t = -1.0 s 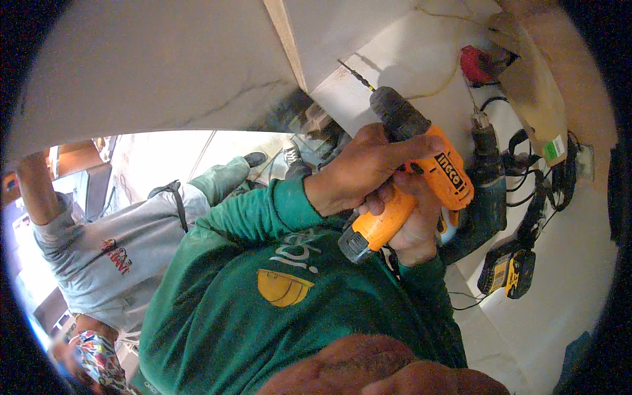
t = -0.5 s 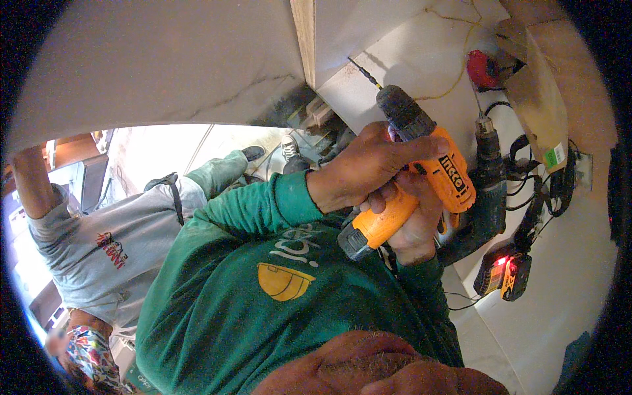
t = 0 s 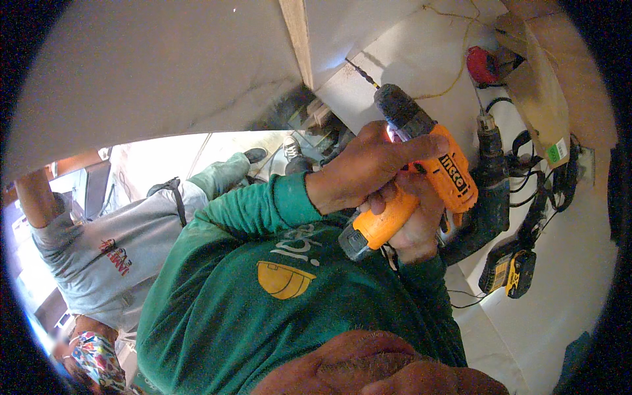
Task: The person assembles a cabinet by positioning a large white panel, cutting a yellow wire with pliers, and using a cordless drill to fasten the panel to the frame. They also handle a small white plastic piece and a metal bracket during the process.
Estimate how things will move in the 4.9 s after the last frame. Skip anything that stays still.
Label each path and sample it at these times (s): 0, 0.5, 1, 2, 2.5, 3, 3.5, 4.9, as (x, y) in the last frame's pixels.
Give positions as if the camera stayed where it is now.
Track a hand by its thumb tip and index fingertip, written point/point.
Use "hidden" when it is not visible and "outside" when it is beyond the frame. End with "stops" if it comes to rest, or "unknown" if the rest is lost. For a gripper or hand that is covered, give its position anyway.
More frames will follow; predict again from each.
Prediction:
orange cordless drill: (430, 164) (429, 163) (428, 161) (416, 154) (415, 137) (408, 133) (434, 188) (490, 254)
left hand: (440, 141)/(427, 158) (443, 141)/(424, 163) (441, 137)/(421, 161) (422, 126)/(403, 142) (387, 118)/(388, 134) (316, 131)/(312, 108) (332, 58)/(319, 19) (319, 57)/(323, 38)
right hand: (410, 174)/(396, 177) (409, 173)/(394, 176) (408, 170)/(393, 173) (389, 163)/(376, 160) (392, 146)/(383, 143) (379, 142)/(367, 131) (407, 199)/(399, 186) (476, 255)/(478, 230)

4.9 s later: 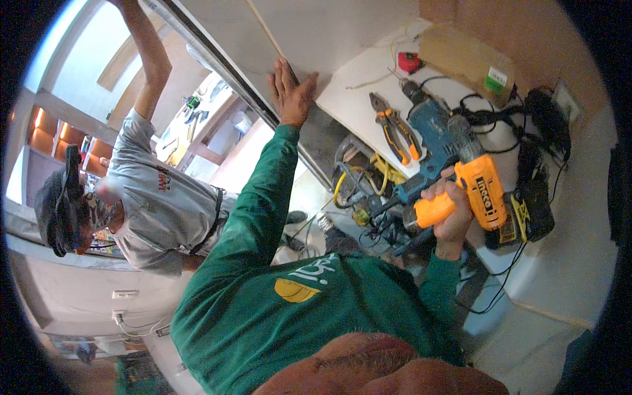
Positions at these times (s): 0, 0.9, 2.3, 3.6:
orange cordless drill: (472, 190) (461, 180) (453, 178) (350, 151)
left hand: (314, 87)/(314, 75) (317, 93)/(318, 82) (317, 95)/(318, 85) (325, 119)/(346, 127)
right hand: (449, 185)/(447, 171) (442, 185)/(438, 172) (437, 179)/(432, 170) (345, 159)/(347, 157)

